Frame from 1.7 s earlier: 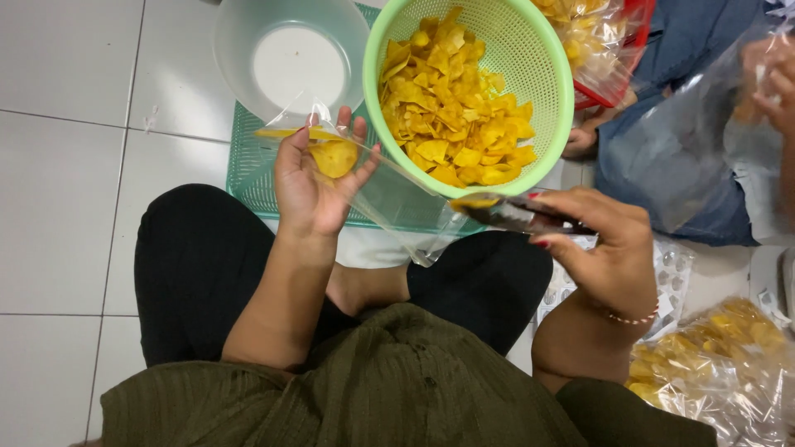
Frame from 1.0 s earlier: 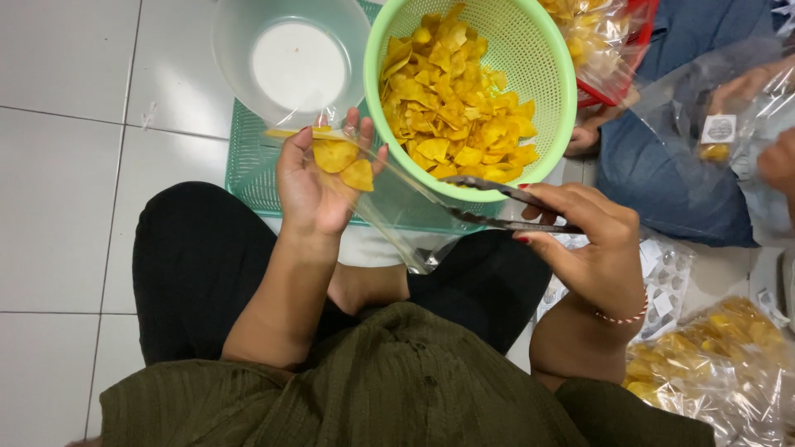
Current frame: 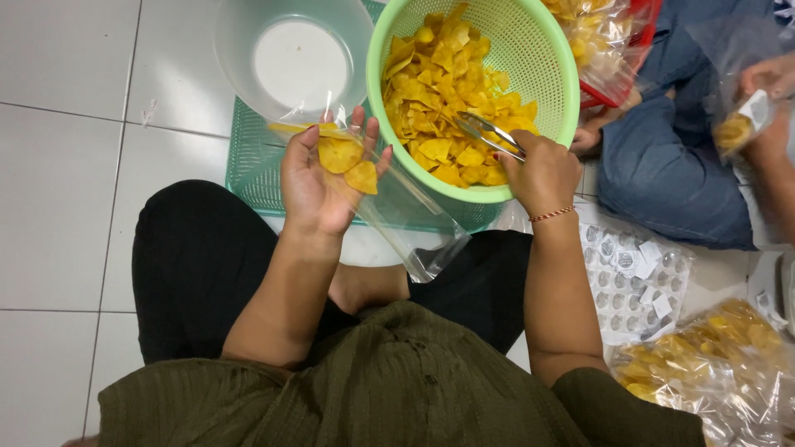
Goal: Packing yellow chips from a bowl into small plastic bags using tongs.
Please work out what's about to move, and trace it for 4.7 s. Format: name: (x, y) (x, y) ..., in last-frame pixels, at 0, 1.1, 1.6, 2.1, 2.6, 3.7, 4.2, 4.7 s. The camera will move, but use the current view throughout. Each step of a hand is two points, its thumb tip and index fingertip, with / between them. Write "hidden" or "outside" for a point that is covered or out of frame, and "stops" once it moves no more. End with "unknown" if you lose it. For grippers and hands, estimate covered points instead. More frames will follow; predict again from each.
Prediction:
metal tongs: (492, 135) (488, 142) (500, 138) (523, 137) (502, 149) (511, 225) (515, 127) (492, 137)
right hand: (503, 158)/(513, 140) (498, 167)/(513, 143) (511, 159)/(519, 144) (528, 166)/(539, 146) (515, 170)/(523, 155) (519, 247)/(534, 211) (523, 154)/(537, 132) (503, 159)/(516, 137)

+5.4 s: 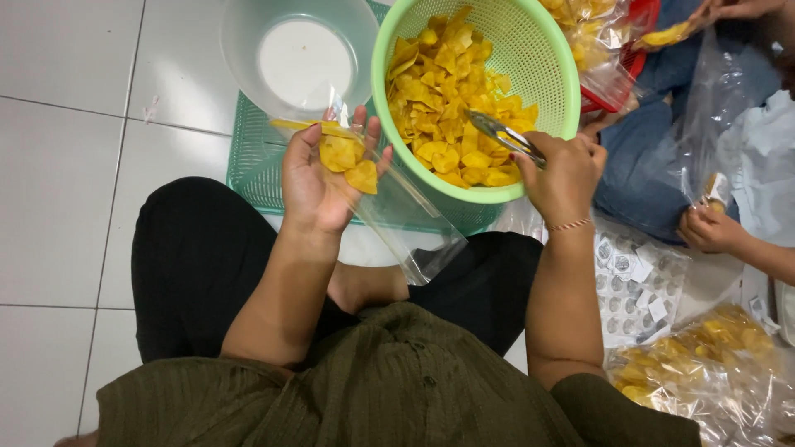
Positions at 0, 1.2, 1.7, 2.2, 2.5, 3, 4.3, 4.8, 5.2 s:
metal tongs: (506, 137) (535, 144) (481, 139) (485, 139) (510, 137) (530, 223) (493, 161) (490, 159) (489, 165)
right hand: (515, 159)/(524, 141) (532, 172)/(553, 137) (493, 162)/(506, 140) (496, 159)/(506, 143) (520, 164)/(530, 137) (535, 264)/(540, 205) (505, 179)/(511, 166) (506, 175)/(510, 169) (506, 183)/(513, 170)

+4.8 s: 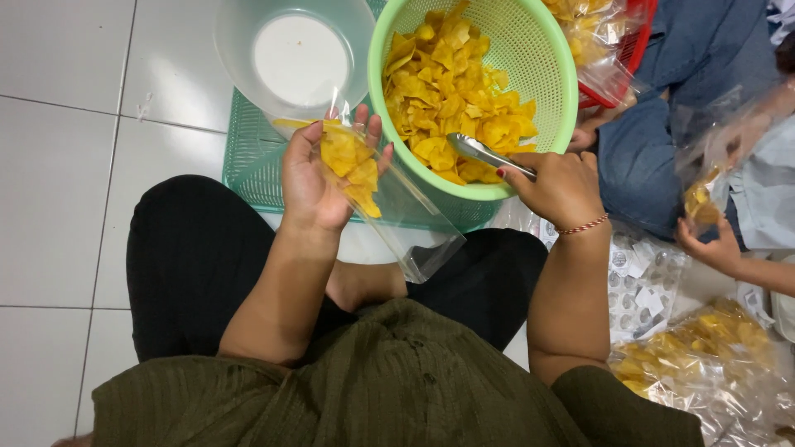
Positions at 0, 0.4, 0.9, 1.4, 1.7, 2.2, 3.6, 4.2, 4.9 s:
metal tongs: (488, 155) (488, 162) (496, 175) (481, 180) (525, 173) (511, 228) (514, 161) (528, 165) (548, 177)
left hand: (317, 122)/(337, 111) (318, 126)/(335, 112) (319, 127)/(335, 112) (316, 127)/(331, 112) (308, 123)/(325, 110) (312, 124)/(327, 105) (320, 127)/(337, 118) (315, 127)/(330, 112) (301, 125)/(301, 99)
right hand: (505, 172)/(509, 166) (504, 180)/(512, 166) (512, 192)/(511, 176) (497, 190)/(498, 179) (537, 192)/(541, 173) (525, 261)/(540, 217) (530, 176)/(534, 164) (541, 187)/(548, 170) (550, 201)/(562, 172)

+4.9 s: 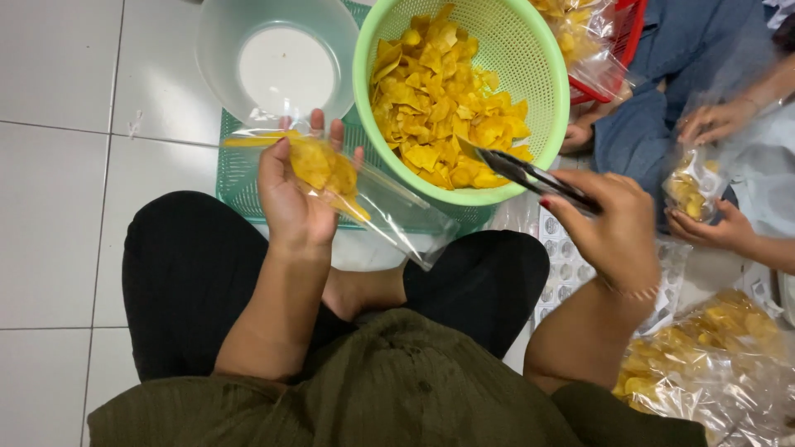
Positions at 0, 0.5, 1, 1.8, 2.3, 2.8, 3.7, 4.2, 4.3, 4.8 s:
metal tongs: (537, 180) (473, 218) (537, 242) (439, 222) (423, 217) (524, 213) (538, 179) (451, 71) (445, 64) (477, 93)
clear plastic bag with chips: (349, 187) (345, 183) (326, 174) (356, 186) (362, 182) (308, 163) (319, 97) stops
yellow chip: (470, 149) (394, 196) (453, 216) hidden hidden hidden hidden hidden hidden hidden
left hand: (284, 143)/(284, 116) (292, 152)/(280, 117) (261, 146)/(259, 121) (319, 157)/(308, 129) (327, 157)/(320, 125) (239, 120)/(255, 95) (286, 178)/(284, 160) (367, 199)/(363, 192) (369, 189)/(360, 190) (272, 162)/(268, 165)
right hand: (540, 204)/(550, 174) (487, 238)/(497, 210) (542, 272)/(549, 229) (448, 236)/(457, 199) (439, 235)/(451, 199) (516, 256)/(540, 197) (536, 214)/(547, 185) (471, 93)/(474, 66) (470, 58)/(468, 52) (485, 124)/(484, 110)

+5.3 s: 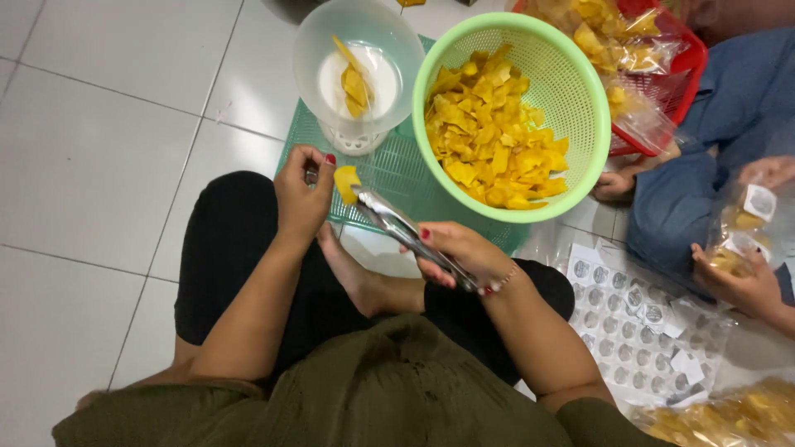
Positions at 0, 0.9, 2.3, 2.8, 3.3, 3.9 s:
metal tongs: (412, 238) (390, 217) (448, 306) (458, 310) (444, 307) (575, 190)
clear plastic bag with chips: (355, 104) (355, 104) (539, 64) (627, 105) hidden hidden
yellow chip: (347, 184) (363, 131) hidden hidden hidden hidden
left hand: (329, 159)/(323, 162) (343, 166)/(337, 172) outside (615, 99)/(628, 74) unknown
right hand: (424, 229)/(416, 249) (407, 215)/(383, 222) (471, 306)/(463, 326) (465, 309)/(452, 320) (480, 317)/(451, 303) (559, 218)/(568, 206)

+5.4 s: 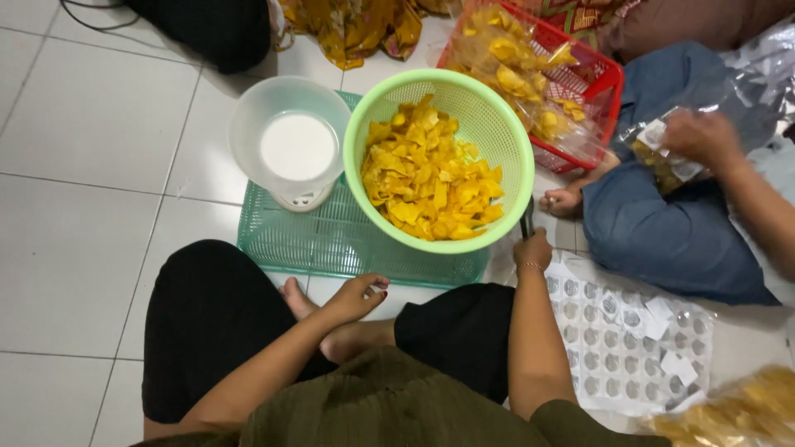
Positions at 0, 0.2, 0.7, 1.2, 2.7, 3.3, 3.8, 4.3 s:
metal tongs: (528, 219) (549, 217) (566, 257) (462, 314) (604, 239) (549, 223) (532, 240) (558, 265)
empty clear plastic bag: hidden hidden (510, 268) (426, 296) (346, 289) (360, 278) (360, 278) (383, 273)
left hand: (381, 295)/(386, 284) (380, 293)/(387, 279) (434, 282)/(443, 255) (424, 295)/(426, 255) (399, 286)/(398, 287) (368, 242)/(388, 230) (362, 228)/(384, 226) (399, 274)/(404, 275)
right hand: (523, 242)/(532, 236) (536, 238)/(549, 234) (521, 257)/(539, 250) (429, 322)/(441, 291) (581, 253)/(595, 242) (550, 250)/(561, 242) (527, 255)/(541, 252) (514, 257)/(529, 247)

